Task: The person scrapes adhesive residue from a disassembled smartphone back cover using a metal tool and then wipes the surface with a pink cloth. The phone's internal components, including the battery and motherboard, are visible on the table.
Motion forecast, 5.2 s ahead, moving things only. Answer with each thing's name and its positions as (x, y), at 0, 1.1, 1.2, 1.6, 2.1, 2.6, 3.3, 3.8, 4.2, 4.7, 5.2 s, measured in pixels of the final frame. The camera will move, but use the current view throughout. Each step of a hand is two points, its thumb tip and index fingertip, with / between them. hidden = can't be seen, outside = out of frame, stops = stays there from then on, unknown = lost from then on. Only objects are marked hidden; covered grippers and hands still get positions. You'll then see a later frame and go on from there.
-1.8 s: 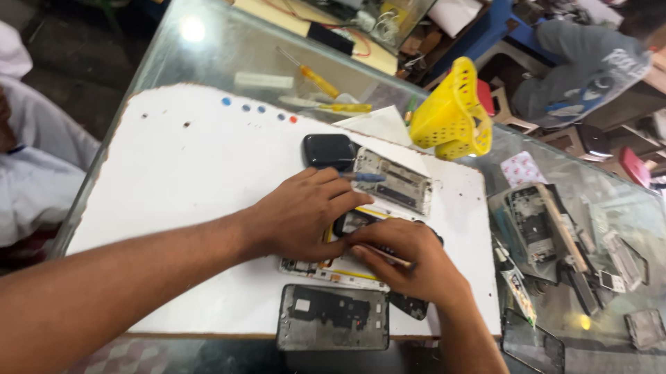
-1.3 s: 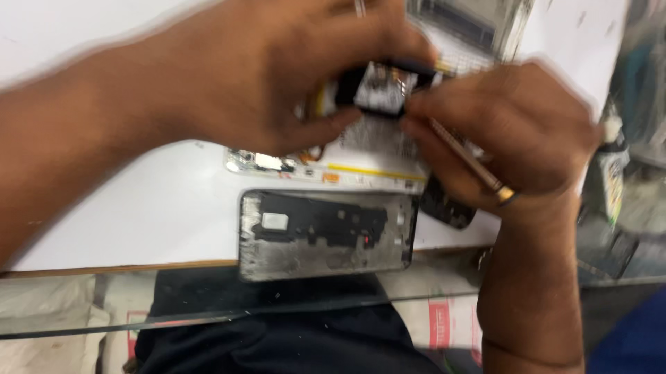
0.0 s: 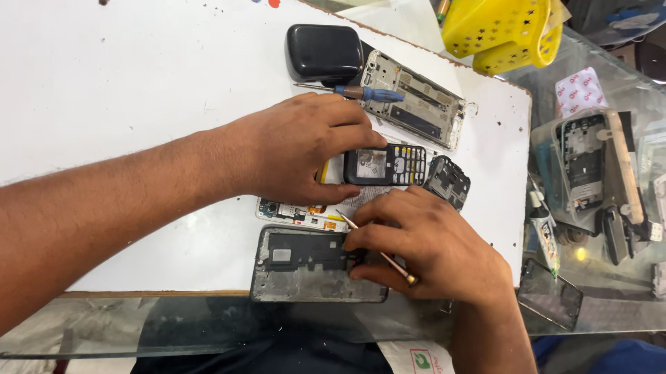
thin metal scraping tool: (379, 249) (428, 197) (417, 210) (423, 212) (405, 201) (395, 211) (414, 185) (443, 176) (466, 179) (422, 204) (391, 203)
black keypad phone faceplate: (386, 165) (383, 171) (382, 166) (389, 127) (360, 96) (351, 86) stops
gray smartphone back cover frame: (318, 266) (318, 266) (318, 266) (318, 266) (318, 266) (318, 266) (348, 273) (367, 260) (373, 141) (371, 168) (372, 166)
left hand: (351, 195)/(376, 143) (339, 182)/(378, 140) (340, 181)/(380, 139) (354, 146)/(383, 121) (336, 116)/(349, 88) (346, 196)/(356, 147) (328, 300)/(338, 237) (331, 232)/(347, 215) (357, 116)/(365, 97) (336, 188)/(384, 119) (336, 186)/(381, 125)
right hand: (359, 279)/(356, 247) (404, 187)/(405, 169) (393, 201)/(392, 187) (401, 201)/(401, 189) (387, 199)/(388, 184) (381, 200)/(382, 186) (397, 173)/(403, 158) (427, 159)/(427, 144) (458, 162)/(461, 144) (405, 191)/(413, 177) (378, 195)/(381, 175)

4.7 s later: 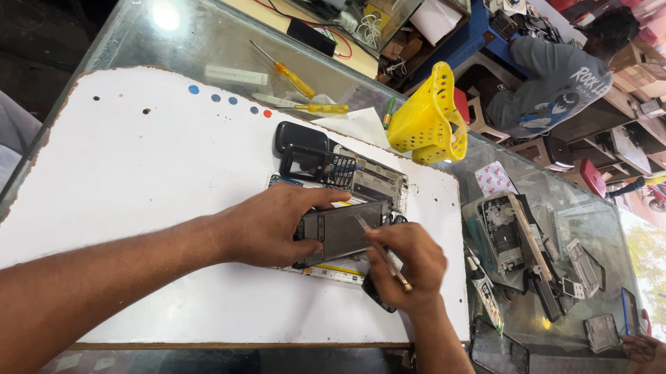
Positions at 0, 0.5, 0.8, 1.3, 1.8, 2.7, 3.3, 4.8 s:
thin metal scraping tool: (384, 255) (361, 257) (365, 261) (379, 257) (382, 244) (388, 244) (368, 291) (385, 247)
left hand: (316, 250)/(347, 193) (315, 248)/(345, 197) (325, 247)/(343, 198) (323, 246)/(347, 197) (321, 251)/(348, 203) (319, 251)/(348, 204) stops
right hand: (370, 246)/(374, 234) (351, 252)/(351, 236) (352, 256)/(354, 243) (361, 245)/(362, 236) (360, 239)/(361, 226) (362, 236)/(366, 229) (347, 280)/(348, 268) (363, 237)/(365, 227)

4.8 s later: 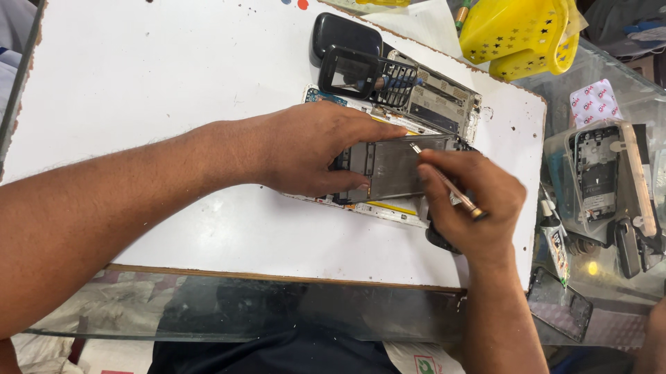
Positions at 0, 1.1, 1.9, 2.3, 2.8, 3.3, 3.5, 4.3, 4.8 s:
thin metal scraping tool: (448, 183) (436, 194) (434, 206) (434, 219) (432, 198) (447, 181) (428, 224) (431, 227) (437, 213)
right hand: (421, 168)/(426, 155) (406, 183)/(402, 166) (396, 195)/(401, 183) (406, 205)/(396, 195) (406, 188)/(416, 179) (421, 173)/(427, 163) (401, 208)/(404, 209) (404, 214)/(406, 208) (409, 199)/(410, 189)

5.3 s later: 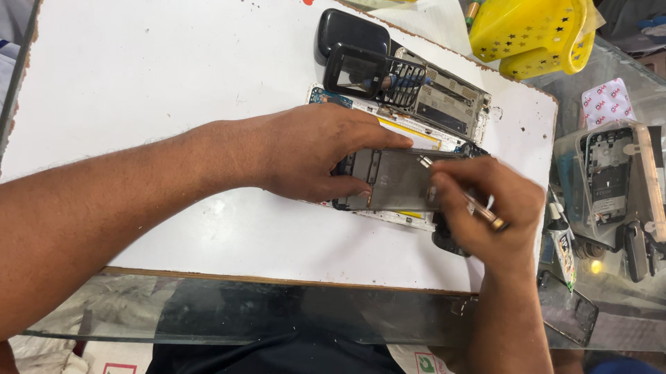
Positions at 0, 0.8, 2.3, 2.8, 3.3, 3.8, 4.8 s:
thin metal scraping tool: (463, 193) (441, 233) (432, 232) (438, 229) (425, 207) (418, 196) (441, 198)
right hand: (431, 181)/(434, 174) (409, 226)/(406, 215) (394, 209)/(395, 201) (394, 210)/(398, 202) (400, 194)/(401, 165) (400, 189)/(409, 172) (415, 189)/(416, 176)

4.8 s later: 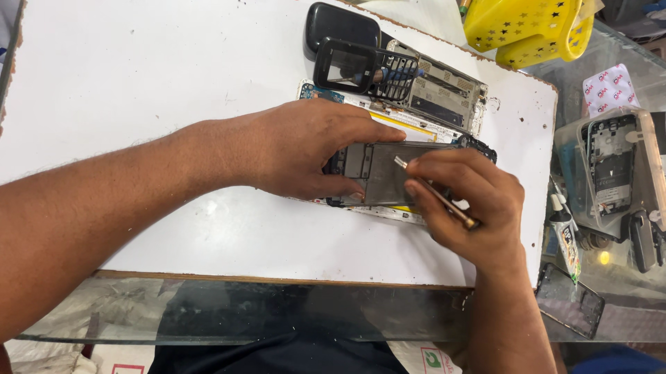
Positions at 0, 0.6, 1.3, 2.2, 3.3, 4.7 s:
thin metal scraping tool: (437, 194) (421, 193) (436, 224) (421, 224) (442, 182) (439, 176)
right hand: (410, 186)/(411, 172) (395, 188)/(401, 168) (404, 209)/(402, 201) (388, 213)/(387, 197) (410, 168)/(424, 158) (419, 167)/(413, 157)

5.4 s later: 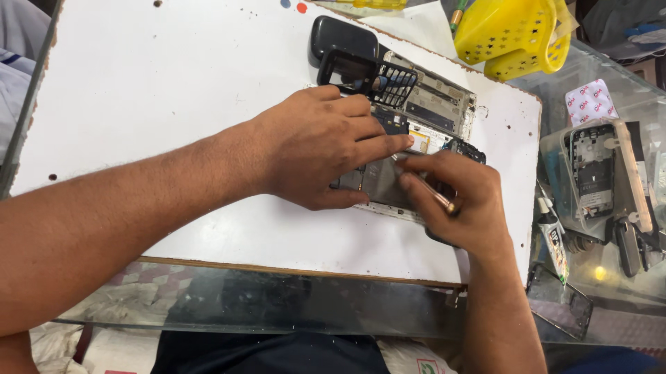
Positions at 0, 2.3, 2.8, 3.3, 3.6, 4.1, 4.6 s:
thin metal scraping tool: (427, 186) (418, 213) (430, 196) (435, 189) (434, 180) (416, 210) (420, 209)
gray smartphone back cover frame: (383, 181) (383, 156) (383, 156) (394, 153) (392, 162) (404, 151) (403, 152)
left hand: (360, 197)/(402, 137) (411, 231)/(451, 311) unknown
right hand: (408, 185)/(407, 174) (396, 211)/(398, 192) (408, 191)/(407, 177) (414, 178)/(417, 167) (409, 174)/(416, 161) (402, 188)/(405, 176) (398, 195)/(397, 184)

